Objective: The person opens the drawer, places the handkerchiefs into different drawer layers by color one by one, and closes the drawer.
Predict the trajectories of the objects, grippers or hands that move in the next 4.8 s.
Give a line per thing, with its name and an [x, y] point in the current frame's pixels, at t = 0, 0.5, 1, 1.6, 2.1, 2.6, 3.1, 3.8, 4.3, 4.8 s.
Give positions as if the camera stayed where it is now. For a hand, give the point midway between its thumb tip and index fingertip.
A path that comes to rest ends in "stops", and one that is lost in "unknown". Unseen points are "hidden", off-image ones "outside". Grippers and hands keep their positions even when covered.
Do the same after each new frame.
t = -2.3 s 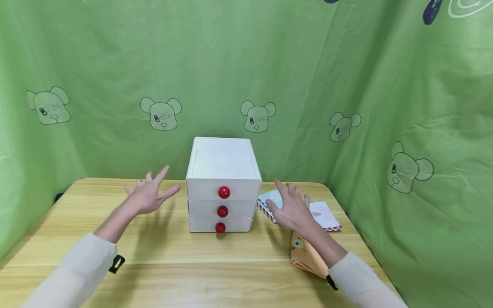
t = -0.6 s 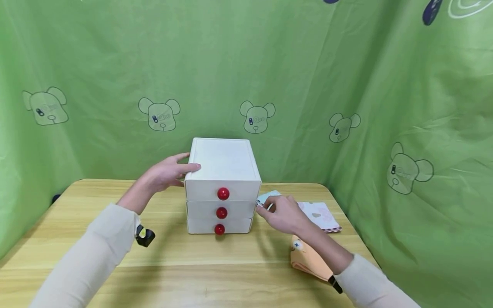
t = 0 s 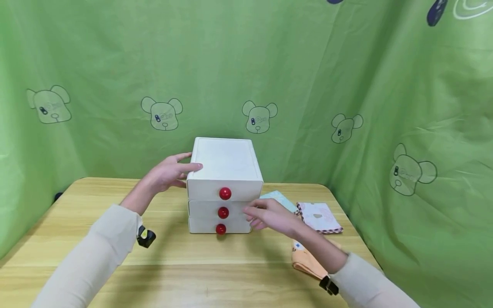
white top drawer with red knob: [225, 190] [225, 190] [225, 190] [225, 190] [225, 190] [225, 190] [225, 195] [224, 205] [224, 212] [225, 216]
right hand: [255, 209] [242, 201] [236, 193] [237, 190] [235, 190] [235, 191] [234, 202] [233, 222] [233, 235] [233, 242]

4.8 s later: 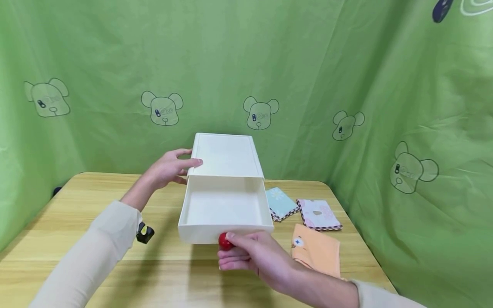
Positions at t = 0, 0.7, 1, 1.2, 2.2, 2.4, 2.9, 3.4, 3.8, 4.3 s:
right hand: [234, 238] [234, 247] [235, 246] [236, 247] [260, 244] [272, 218] [302, 175] [324, 188] [330, 207] [332, 225]

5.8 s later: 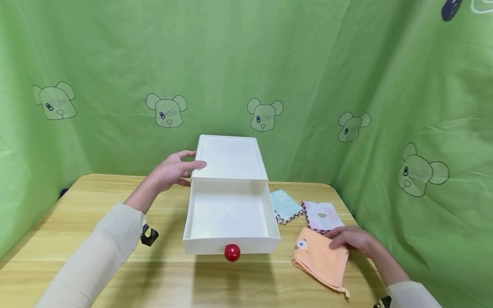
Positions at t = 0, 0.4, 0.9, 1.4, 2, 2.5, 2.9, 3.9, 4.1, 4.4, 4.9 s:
orange handkerchief with bear face: [321, 257] [321, 259] [320, 259] [313, 252] [307, 233] [306, 214] [309, 185] [270, 171] [260, 175] [252, 181] [243, 191]
right hand: [340, 240] [339, 240] [339, 239] [332, 230] [327, 214] [328, 194] [334, 169] [298, 153] [289, 157] [281, 163] [270, 172]

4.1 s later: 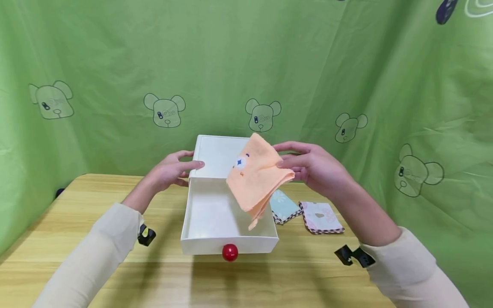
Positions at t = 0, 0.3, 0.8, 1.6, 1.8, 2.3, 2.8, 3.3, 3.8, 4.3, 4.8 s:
orange handkerchief with bear face: [257, 175] [248, 181] [240, 191] [217, 201] [221, 201] [229, 205] [231, 207] [233, 210] [224, 209] stops
right hand: [287, 158] [279, 163] [268, 173] [244, 186] [249, 187] [261, 197] [263, 201] [264, 208] [259, 198] [254, 192] [256, 196]

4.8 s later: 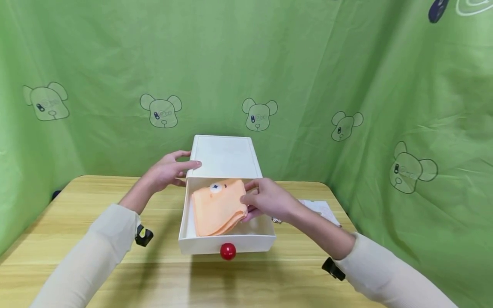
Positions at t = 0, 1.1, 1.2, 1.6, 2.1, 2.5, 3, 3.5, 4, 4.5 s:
white top drawer with red knob: [226, 218] [226, 218] [226, 218] [226, 218] [226, 218] [226, 218] [227, 218] [227, 215] [226, 208] [226, 202]
right hand: [253, 195] [262, 194] [259, 194] [249, 199] [239, 242] [242, 263] [236, 249] [234, 245] [234, 230] [234, 215]

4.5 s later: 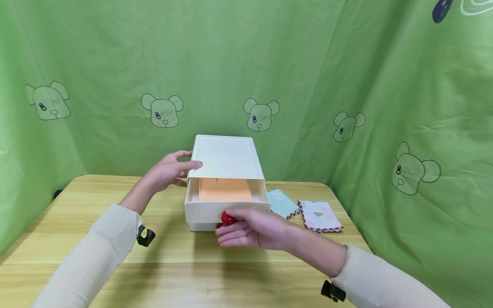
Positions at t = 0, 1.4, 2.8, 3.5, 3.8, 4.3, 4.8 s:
white top drawer with red knob: [227, 202] [226, 189] stops
right hand: [235, 216] [236, 190] [239, 212] [233, 209] [232, 209] [233, 210] [232, 221]

